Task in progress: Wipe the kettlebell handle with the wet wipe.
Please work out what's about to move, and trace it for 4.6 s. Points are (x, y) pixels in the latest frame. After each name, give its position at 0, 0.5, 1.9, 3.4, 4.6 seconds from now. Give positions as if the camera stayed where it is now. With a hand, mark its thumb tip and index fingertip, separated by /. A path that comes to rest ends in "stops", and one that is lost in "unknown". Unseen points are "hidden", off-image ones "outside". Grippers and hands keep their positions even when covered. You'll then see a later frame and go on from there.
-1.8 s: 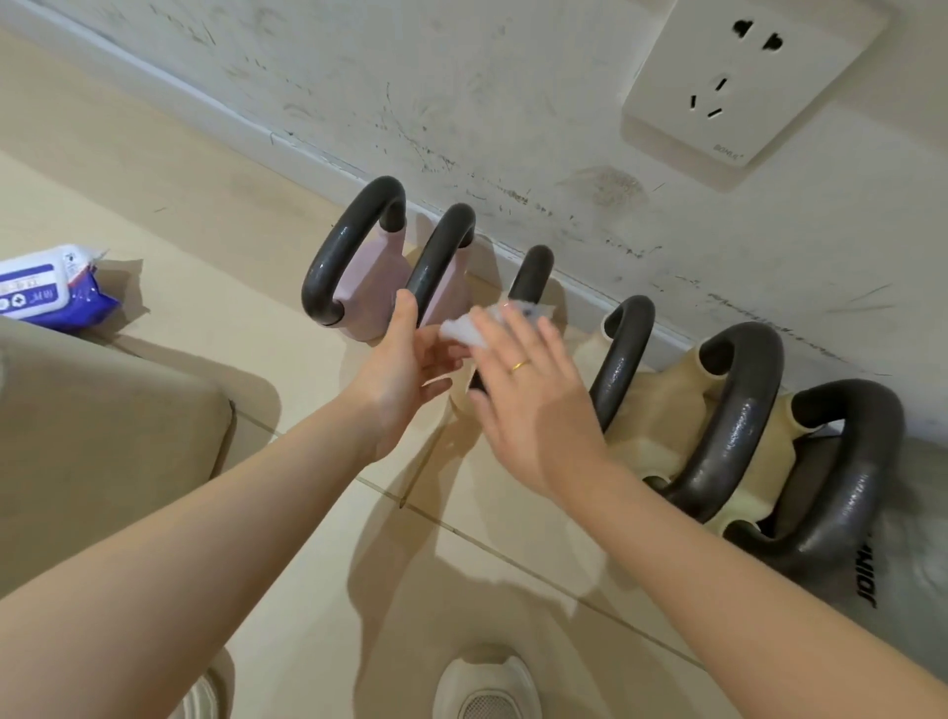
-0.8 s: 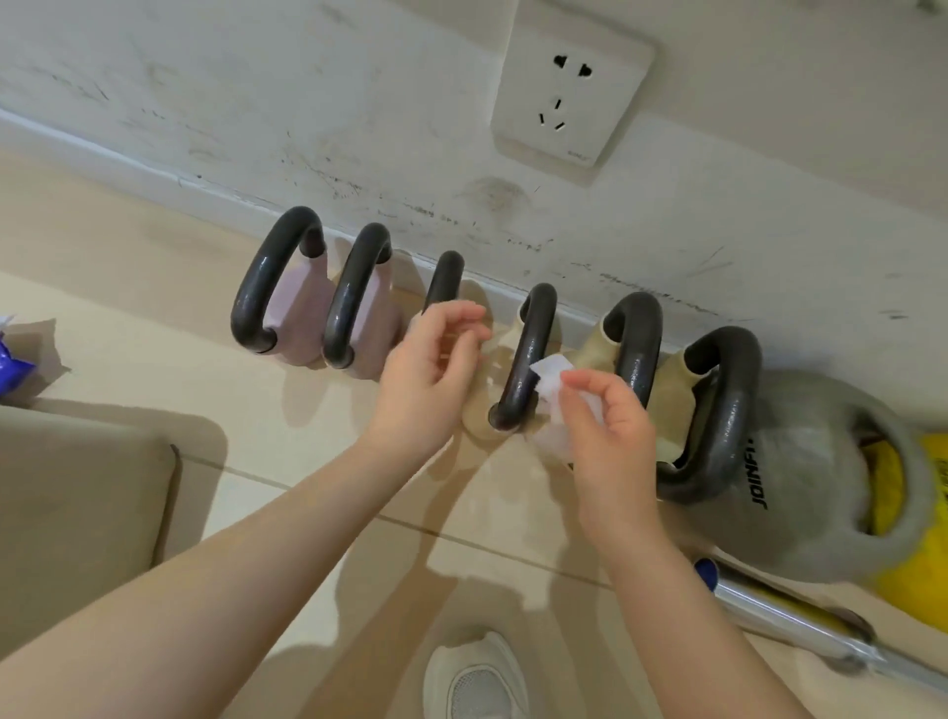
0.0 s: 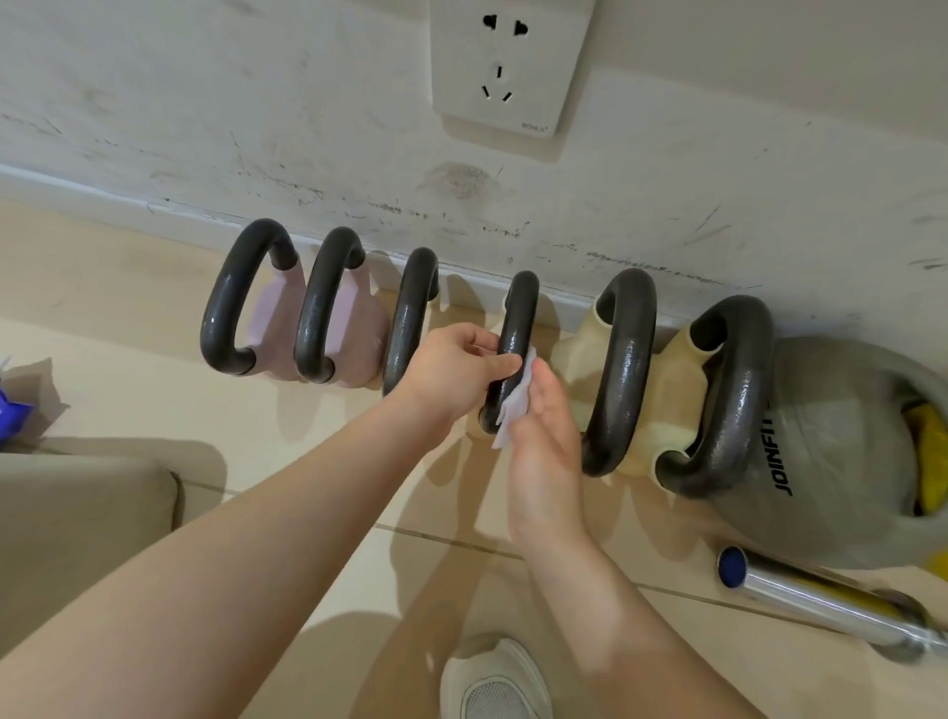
white wet wipe: (515, 397) (516, 334) (507, 401) hidden (527, 326)
left hand: (515, 359)/(508, 355) (503, 349)/(512, 353) (435, 347)/(475, 361) (489, 365)/(512, 369) (510, 372)/(527, 380)
right hand: (520, 394)/(522, 344) (522, 335)/(539, 295) (487, 435)/(481, 396) (485, 320)/(471, 317) (521, 333)/(528, 294)

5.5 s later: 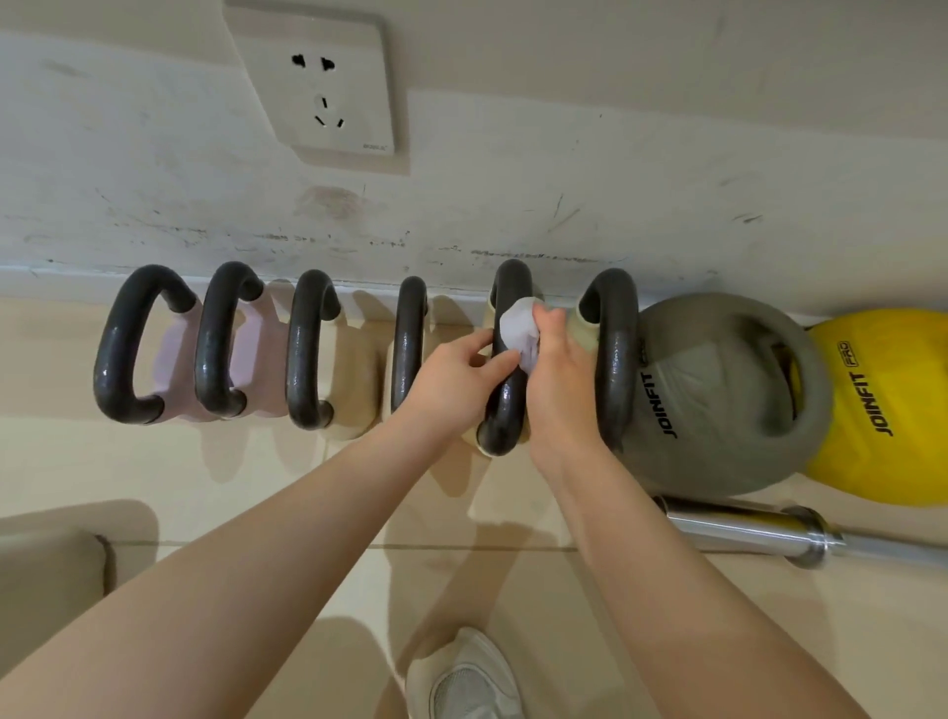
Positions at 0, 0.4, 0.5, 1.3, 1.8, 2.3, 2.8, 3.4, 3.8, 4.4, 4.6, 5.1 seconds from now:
white wet wipe: (520, 329) (521, 356) (521, 375) (516, 429) (500, 386) (489, 398) (479, 410) (500, 352) (524, 321) (529, 297) (520, 307) (489, 369)
large cream kettlebell with black handle: (505, 368) (503, 367) (500, 367) (498, 364) (498, 365) (498, 365) (498, 365) (503, 371) (502, 366) (505, 361) (506, 365) (495, 384)
left hand: (518, 348)/(526, 346) (512, 365)/(531, 334) (509, 368)/(527, 329) (496, 412)/(509, 411) (469, 373)/(469, 328) (417, 384)/(439, 366) (445, 380)/(466, 368) (499, 399)/(497, 367) (507, 418)/(502, 400) (523, 369)/(511, 363) (522, 355)/(515, 358) (511, 409)/(523, 397)
right hand: (541, 307)/(512, 310) (523, 344)/(492, 348) (527, 351)/(490, 356) (491, 440)/(525, 384) (492, 430)/(489, 366) (484, 501)/(499, 413) (484, 395)/(492, 368) (535, 334)/(484, 343) (514, 314)/(484, 329) (503, 251)/(487, 283) (492, 313)/(490, 325) (482, 387)/(473, 368)

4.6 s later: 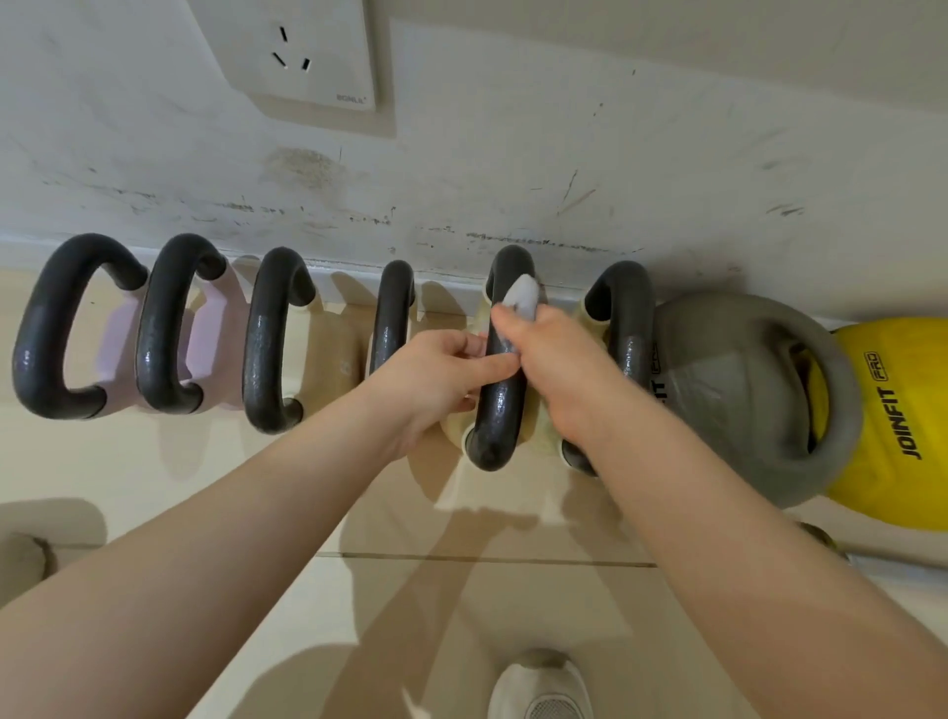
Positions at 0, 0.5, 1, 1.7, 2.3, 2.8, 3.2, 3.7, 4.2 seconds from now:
white wet wipe: (520, 301) (481, 374) (464, 376) (511, 330) (498, 273) (456, 413) (515, 474) (502, 444) (707, 431)
large cream kettlebell with black handle: (501, 368) (488, 391) (479, 418) (481, 410) (488, 382) (499, 363) (499, 371) (500, 370) (505, 358)
left hand: (520, 359)/(512, 360) (506, 421)/(520, 407) (489, 483)/(502, 450) (498, 457)/(510, 435) (519, 378)/(522, 371) (468, 425)/(486, 384) (508, 395)/(504, 415) (507, 390)/(507, 408) (555, 375)/(561, 371)
right hand: (488, 307)/(485, 320) (472, 396)/(463, 370) (451, 366)/(456, 367) (490, 340)/(491, 316) (498, 287)/(512, 239) (472, 416)/(463, 362) (488, 480)/(476, 455) (500, 465)/(506, 395) (695, 432)/(692, 393)

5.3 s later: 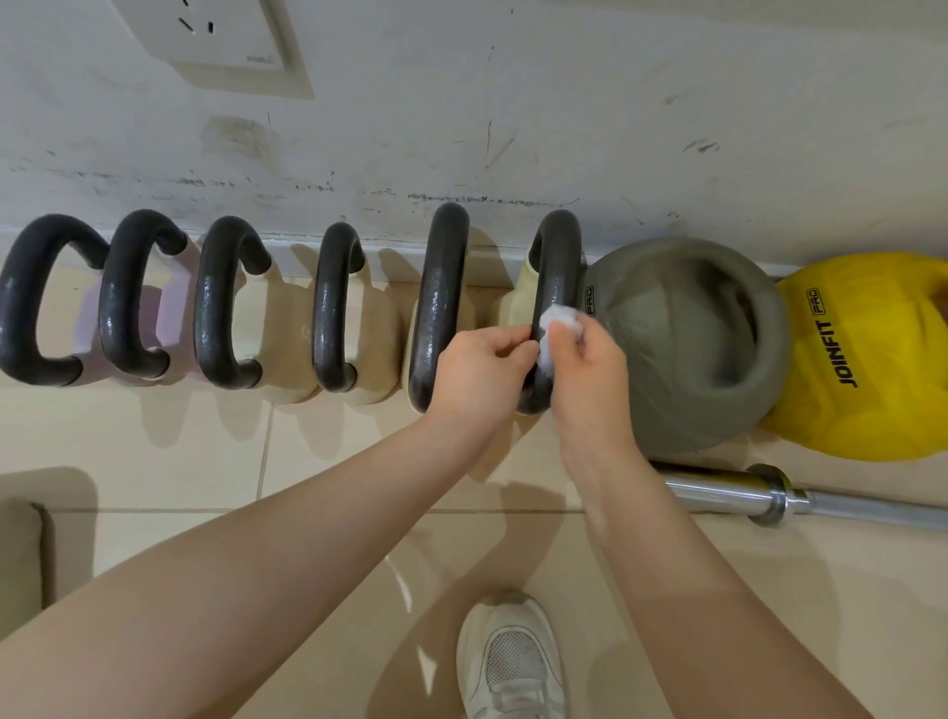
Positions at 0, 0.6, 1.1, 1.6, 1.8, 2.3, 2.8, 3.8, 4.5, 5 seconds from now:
white wet wipe: (557, 329) (566, 260) (563, 217) (580, 284) (577, 292) (542, 407) (508, 413) hidden (535, 345) (546, 264)
left hand: (531, 340)/(550, 341) (581, 307)/(570, 316) (560, 345)/(564, 331) (574, 313)/(572, 308) (556, 319)/(564, 332) (522, 360)/(550, 362) (446, 290)/(480, 300) (462, 380)/(481, 412) (505, 353)/(531, 373) (519, 346)/(527, 327)
right hand: (555, 326)/(535, 331) (561, 245)/(548, 257) (547, 220)/(534, 234) (567, 287)/(544, 291) (565, 273)/(542, 287) (513, 407)/(528, 367) (530, 407)/(521, 378) (552, 383)/(525, 376) (535, 307)/(532, 309) (552, 249)/(531, 247)

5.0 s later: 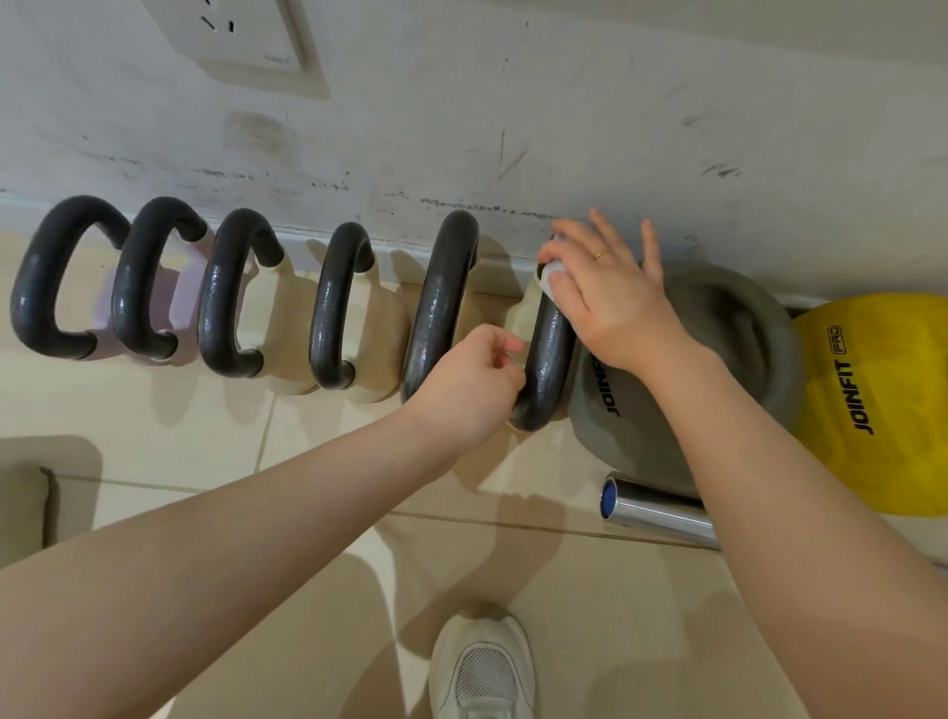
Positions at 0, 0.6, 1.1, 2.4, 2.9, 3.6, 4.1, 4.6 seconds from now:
white wet wipe: (552, 279) (558, 254) (546, 267) (576, 307) (564, 321) (537, 407) (562, 328) (562, 325)
large pale yellow kettlebell with black handle: (541, 338) (546, 333) (534, 357) (529, 367) (536, 355) (545, 338) (533, 341) (531, 342)
left hand: (515, 360)/(525, 341) (592, 324)/(566, 335) (572, 385)/(565, 381) (556, 398)/(555, 387) (565, 375)/(562, 353) (543, 376)/(537, 356) (449, 353)/(433, 335) (450, 349)/(436, 325)
right hand: (559, 265)/(539, 260) (564, 241)/(544, 233) (552, 242)/(544, 278) (583, 263)/(533, 289) (580, 284)/(513, 322) (541, 376)/(506, 372) (538, 303)/(538, 310) (538, 302)/(534, 310)

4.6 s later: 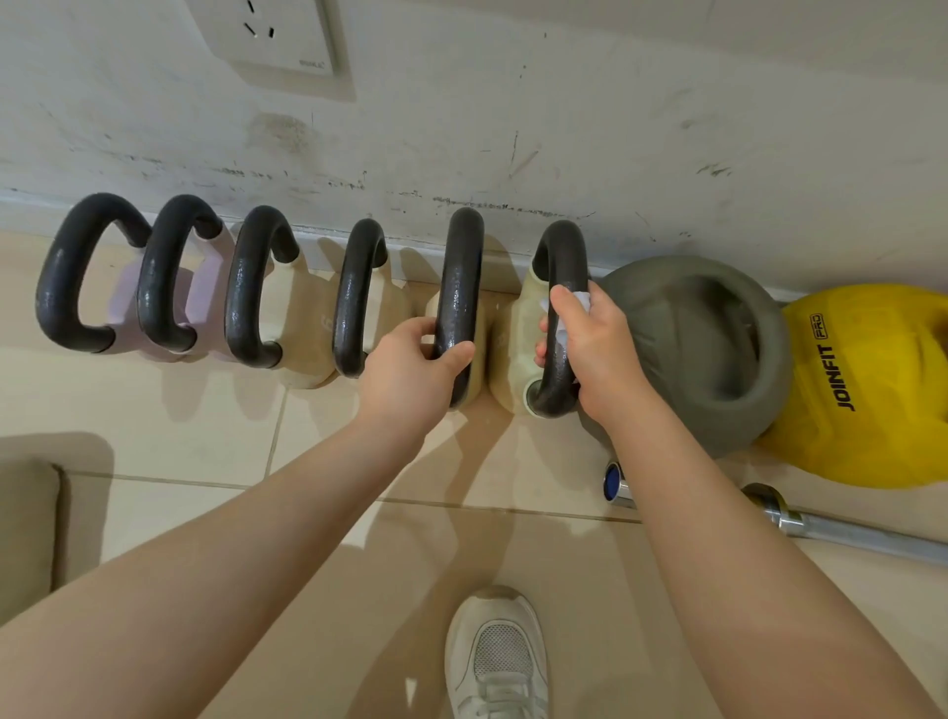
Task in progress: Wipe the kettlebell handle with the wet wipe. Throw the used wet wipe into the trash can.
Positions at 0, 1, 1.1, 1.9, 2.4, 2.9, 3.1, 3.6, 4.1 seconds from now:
white wet wipe: (572, 313) (548, 412) (552, 412) (577, 244) (559, 271) (534, 306) (525, 314) (867, 548) hidden
left hand: (469, 335)/(454, 314) (481, 344)/(472, 273) (522, 349)/(530, 305) (483, 258)/(501, 299) (483, 275)/(507, 324) (497, 334)/(524, 360) (548, 338)/(577, 349) (870, 553)/(888, 547) outside
right hand: (550, 291)/(545, 299) (577, 376)/(542, 377) (542, 395)/(558, 380) (520, 313)/(516, 305) (505, 428)/(498, 426) (523, 308)/(554, 282) (530, 312)/(513, 303) (885, 556)/(854, 516) unknown

